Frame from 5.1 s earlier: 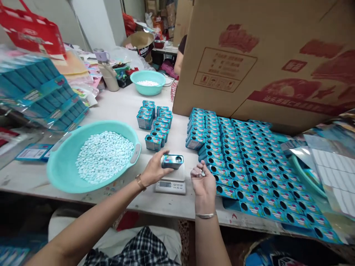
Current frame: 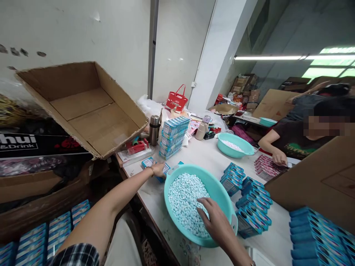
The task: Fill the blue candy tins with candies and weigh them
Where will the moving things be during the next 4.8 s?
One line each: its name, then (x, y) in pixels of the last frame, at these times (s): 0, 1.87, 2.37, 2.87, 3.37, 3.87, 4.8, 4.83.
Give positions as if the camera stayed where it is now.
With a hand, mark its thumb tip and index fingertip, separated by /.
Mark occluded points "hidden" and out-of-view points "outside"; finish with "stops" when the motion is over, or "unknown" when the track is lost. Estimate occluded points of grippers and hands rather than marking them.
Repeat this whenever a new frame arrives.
blue candy tin: (165, 169) (203, 226) (194, 196) (189, 174) (188, 198) (197, 187) (199, 183) (199, 183)
blue candy tin: (160, 176) (190, 245) (187, 211) (185, 187) (184, 202) (195, 194) (198, 190) (198, 191)
left hand: (169, 172)/(167, 164) (185, 249)/(183, 215) unknown
right hand: (199, 207)/(196, 202) outside/(207, 218) unknown

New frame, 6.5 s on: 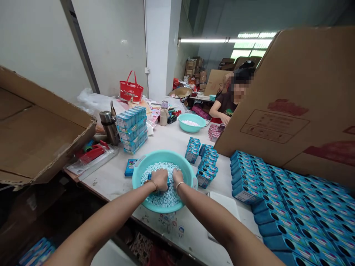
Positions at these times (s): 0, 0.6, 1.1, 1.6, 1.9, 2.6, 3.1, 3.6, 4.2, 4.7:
blue candy tin: (151, 176) (163, 162) (163, 164) (164, 165) (164, 163) (165, 166) (162, 166) (177, 163) (236, 194) (228, 200)
blue candy tin: (151, 180) (163, 168) (163, 170) (164, 171) (163, 170) (164, 174) (161, 174) (174, 175) (226, 204) (218, 211)
left hand: (165, 188)/(167, 177) (166, 173)/(161, 159) (162, 178)/(162, 163) (163, 178)/(163, 162) (164, 178)/(164, 163) (167, 179)/(164, 162) (166, 181)/(163, 164) (184, 180)/(175, 159) (239, 212)/(232, 197) (231, 220)/(227, 205)

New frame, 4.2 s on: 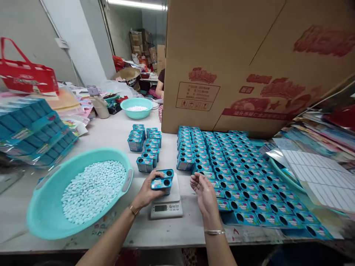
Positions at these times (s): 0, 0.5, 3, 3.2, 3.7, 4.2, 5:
blue candy tin: (165, 174) (157, 185) hidden (166, 178) (169, 176) (167, 180) (167, 180)
blue candy tin: (161, 185) (152, 198) hidden (130, 212) stops
handful of pale blue candies: hidden hidden (167, 166) (183, 167) (177, 167) (193, 169) (192, 175)
left hand: (167, 191)/(163, 178) (158, 203)/(155, 189) unknown
right hand: (200, 174)/(196, 174) (180, 175)/(177, 171) (170, 154)/(165, 159) (190, 154)/(184, 159) (181, 155)/(178, 159) (195, 159)/(194, 163) (193, 164)/(192, 167)

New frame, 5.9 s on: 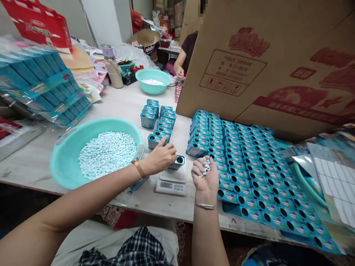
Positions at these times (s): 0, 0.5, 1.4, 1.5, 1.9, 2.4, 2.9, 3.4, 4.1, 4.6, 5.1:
blue candy tin: (177, 162) (177, 162) (178, 163) (186, 159) (197, 154) stops
blue candy tin: (137, 184) (137, 184) (137, 184) (137, 184) (137, 184) (144, 176) (154, 170) (181, 162) stops
handful of pale blue candies: (205, 167) (198, 173) (221, 202) (223, 204) (230, 210) (208, 194) (207, 195) (203, 182) (205, 176) (196, 153) (198, 154)
left hand: (174, 156)/(172, 160) (202, 165)/(201, 163) (187, 157)/(187, 153) (192, 152)/(190, 151) (201, 145)/(197, 147) (146, 181)/(146, 160) (153, 172)/(156, 151) (179, 166)/(186, 146) (160, 169)/(157, 151) (185, 170)/(185, 156) (184, 167)/(185, 157)
right hand: (208, 156)/(208, 160) (198, 158)/(201, 159) (224, 189)/(224, 192) (227, 192)/(227, 194) (235, 198)/(233, 200) (211, 182)/(212, 185) (209, 182)/(210, 187) (206, 171)/(207, 174) (208, 164)/(208, 168) (204, 141)/(201, 146) (205, 142)/(202, 147)

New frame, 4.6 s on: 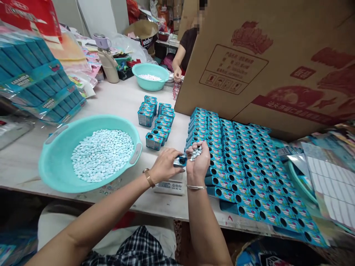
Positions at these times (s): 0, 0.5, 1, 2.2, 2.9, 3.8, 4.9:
handful of pale blue candies: (195, 153) (198, 154) (228, 187) (221, 193) (223, 195) (225, 193) (193, 156)
left hand: (184, 170)/(184, 156) (182, 167)/(184, 156) (154, 170)/(155, 159) (180, 158)/(179, 160) (198, 163)/(198, 162) (191, 162)/(191, 164) (180, 169)/(180, 150)
right hand: (204, 141)/(200, 145) (204, 142)/(202, 147) (230, 175)/(233, 181) (223, 180)/(223, 187) (224, 182)/(224, 188) (228, 179)/(228, 185) (201, 142)/(196, 147)

